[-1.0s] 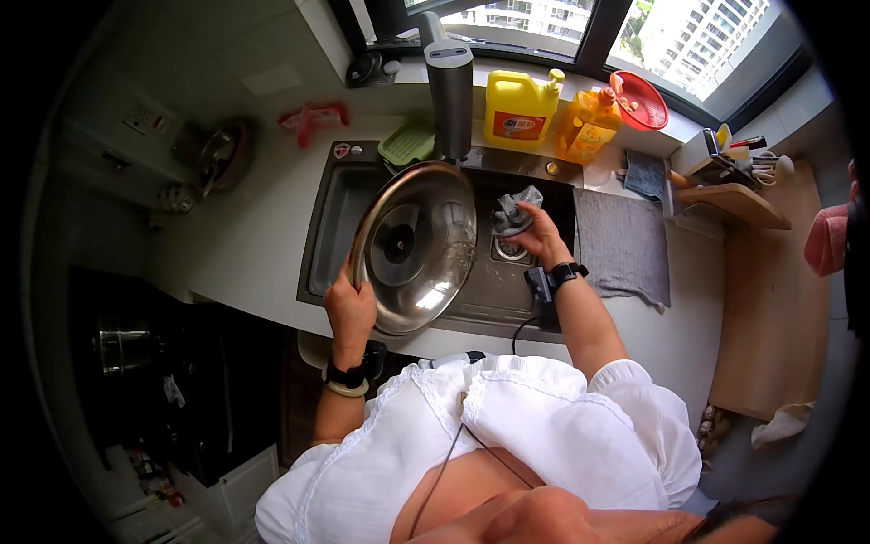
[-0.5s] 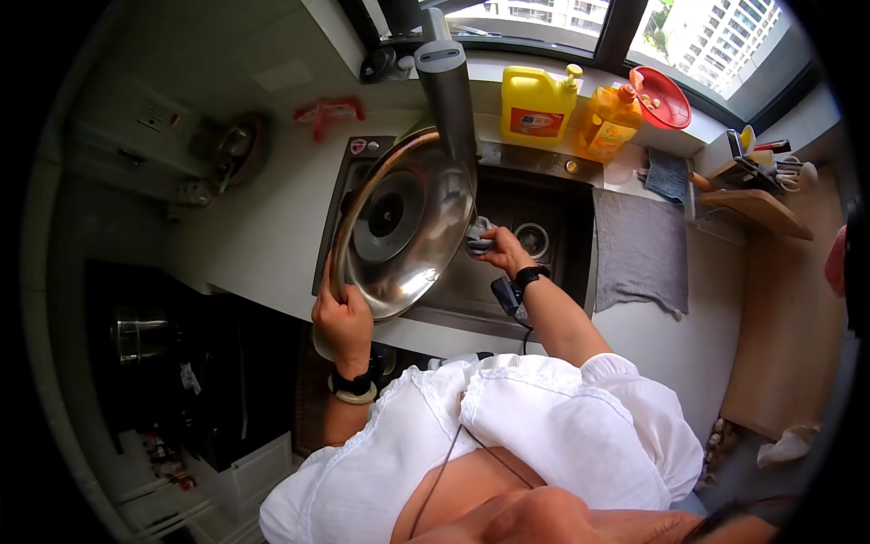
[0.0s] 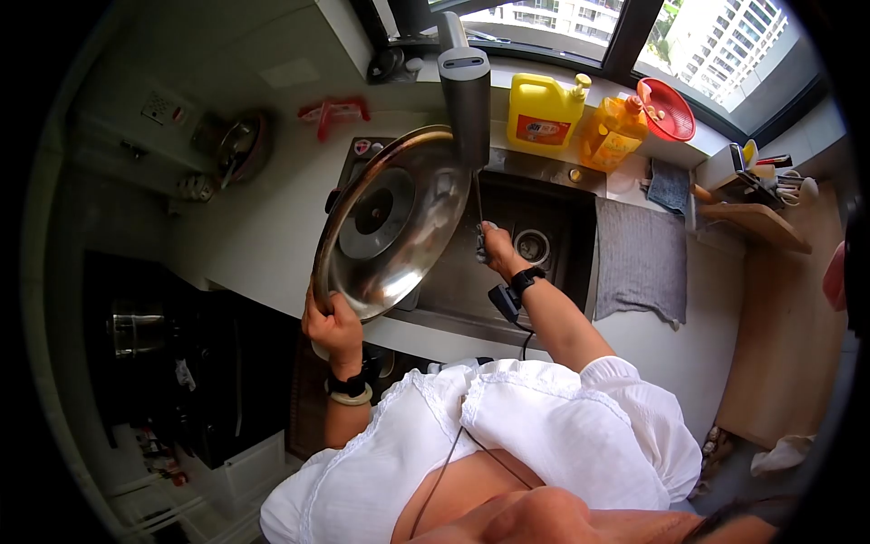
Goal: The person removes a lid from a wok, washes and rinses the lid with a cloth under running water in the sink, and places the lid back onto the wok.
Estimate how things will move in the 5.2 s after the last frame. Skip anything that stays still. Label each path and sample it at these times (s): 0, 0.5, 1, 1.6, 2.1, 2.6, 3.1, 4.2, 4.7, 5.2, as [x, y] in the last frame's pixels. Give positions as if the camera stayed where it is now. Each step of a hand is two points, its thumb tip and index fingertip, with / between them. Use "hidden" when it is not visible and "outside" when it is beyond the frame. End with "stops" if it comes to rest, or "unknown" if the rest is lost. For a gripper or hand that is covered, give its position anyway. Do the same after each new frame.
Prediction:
steel wok lid with red and black handle: [391, 223] [368, 227] [369, 234] [371, 239] [326, 236] [343, 249] [369, 249] [492, 270] [507, 283] [508, 290]
small gray dishcloth: [481, 242] [449, 148] [449, 139] [430, 151] stops
left hand: [327, 296]/[318, 273] [319, 294]/[320, 293] [320, 297]/[321, 297] [316, 301]/[317, 301] [282, 308]/[284, 307] [297, 313]/[300, 314] [312, 307]/[314, 305] [409, 257]/[424, 256] [426, 258]/[440, 268] [439, 276]/[449, 282]
right hand: [481, 220]/[474, 228] [457, 155]/[444, 127] [455, 148]/[445, 142] [494, 198]/[485, 178] [508, 241]/[512, 221] [484, 150]/[479, 152] [503, 229]/[495, 245] [584, 273]/[581, 257] [590, 283]/[582, 272] [582, 297]/[576, 287]

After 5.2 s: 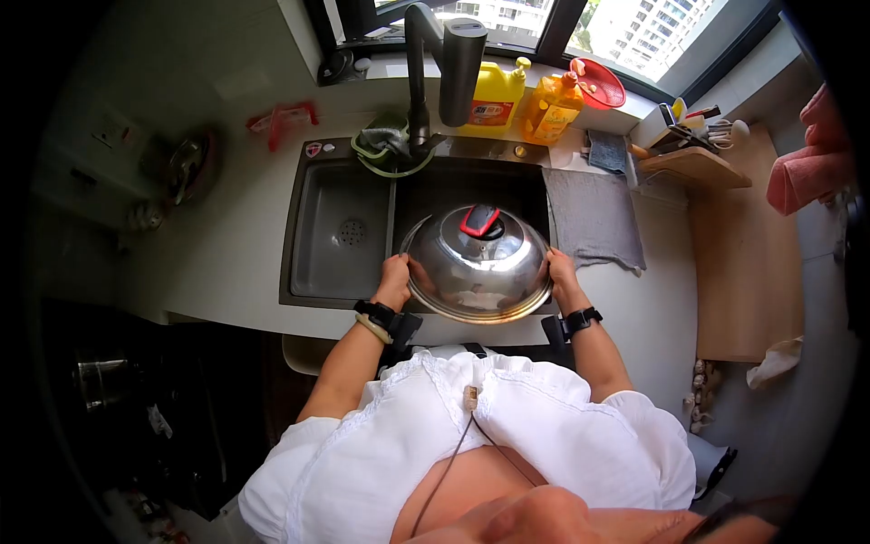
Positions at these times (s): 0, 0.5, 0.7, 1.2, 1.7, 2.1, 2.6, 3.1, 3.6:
steel wok lid with red and black handle: [477, 261] [477, 255] [461, 254] [443, 253] [463, 258] [301, 361] [179, 491] [142, 496] [136, 480]
left hand: [408, 259]/[419, 263] [403, 237]/[413, 243] [382, 239]/[400, 243] [363, 253]/[384, 250] [377, 267]/[397, 268] [245, 404]/[253, 401] [183, 529]/[178, 523] [157, 533]/[156, 530] [146, 511]/[145, 505]
right hand: [548, 256]/[539, 249] [552, 234]/[539, 230] [534, 244]/[536, 235] [560, 226]/[581, 205] [544, 232]/[529, 235] [410, 317]/[404, 293] [168, 435]/[171, 435] [120, 449]/[123, 452] [120, 446]/[120, 442]

